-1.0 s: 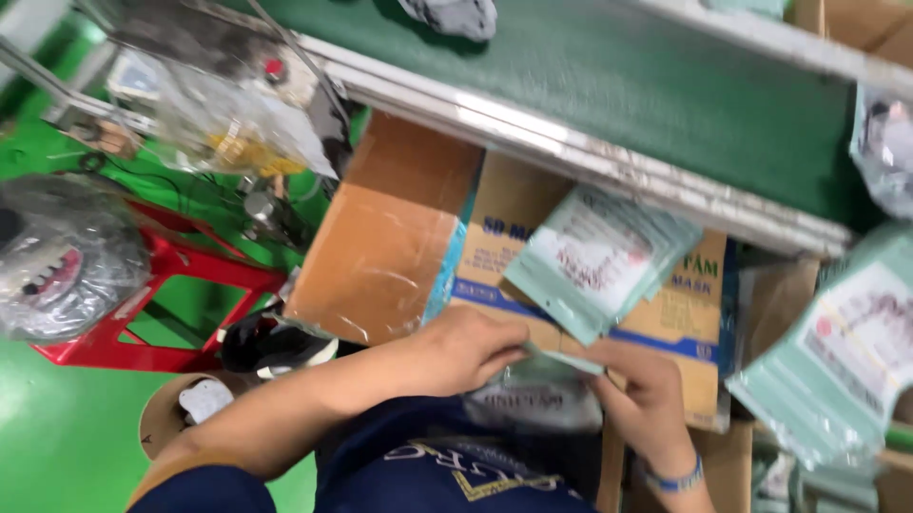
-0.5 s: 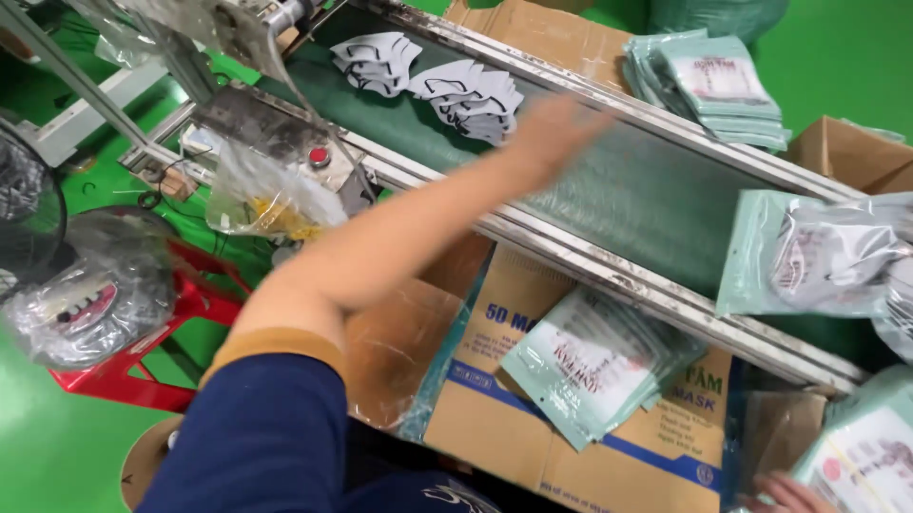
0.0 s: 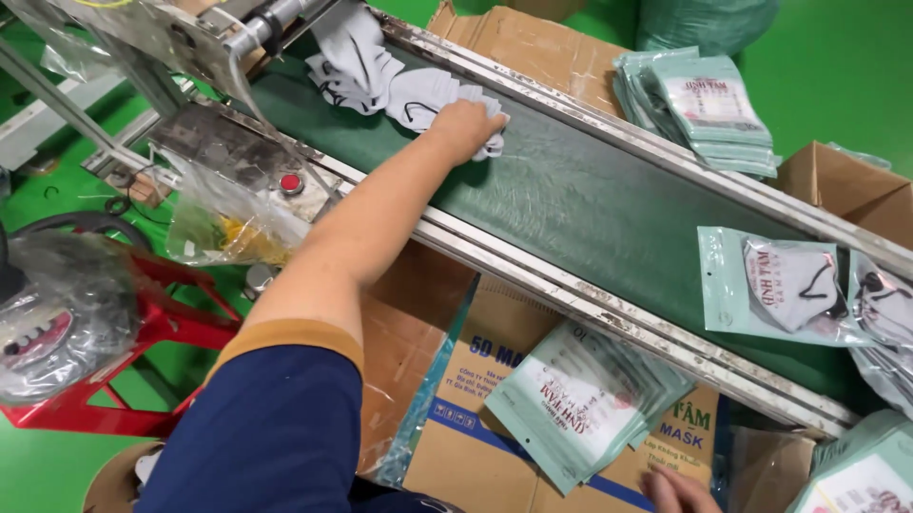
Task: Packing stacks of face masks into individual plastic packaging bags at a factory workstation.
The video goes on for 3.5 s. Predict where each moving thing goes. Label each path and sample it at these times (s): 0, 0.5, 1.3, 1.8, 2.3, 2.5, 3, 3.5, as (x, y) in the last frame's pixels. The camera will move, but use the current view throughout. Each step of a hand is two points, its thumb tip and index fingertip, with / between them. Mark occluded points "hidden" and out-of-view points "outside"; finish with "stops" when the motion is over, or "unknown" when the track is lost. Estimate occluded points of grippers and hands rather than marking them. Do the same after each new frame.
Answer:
stack of grey face masks: (448, 110) (561, 351) (415, 420) (485, 429) (392, 425) (462, 500) (474, 511) (467, 418)
mint-green plastic packaging bag: (562, 406) (562, 406) (562, 406) (562, 406) (563, 403) (571, 405) (564, 396) (580, 472)
left hand: (480, 131)/(498, 118) (556, 359)/(564, 282) (408, 445)/(416, 385) (435, 461)/(442, 386) (394, 432)/(408, 396) (438, 500)/(485, 427) (466, 512)/(492, 481) (460, 420)/(477, 398)

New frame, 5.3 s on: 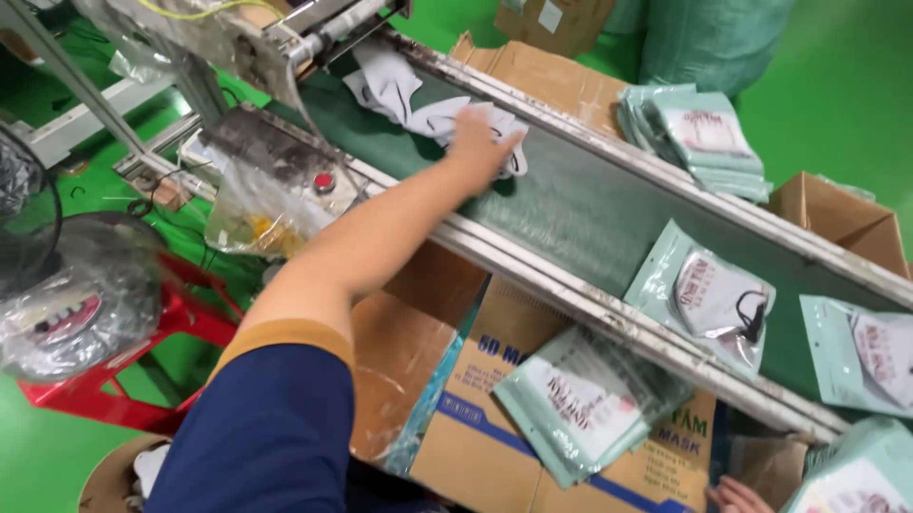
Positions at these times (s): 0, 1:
stack of grey face masks: (478, 135) (549, 398)
left hand: (502, 164)/(535, 132) (498, 422)/(524, 315)
right hand: (751, 482)/(748, 470) (553, 441)/(573, 407)

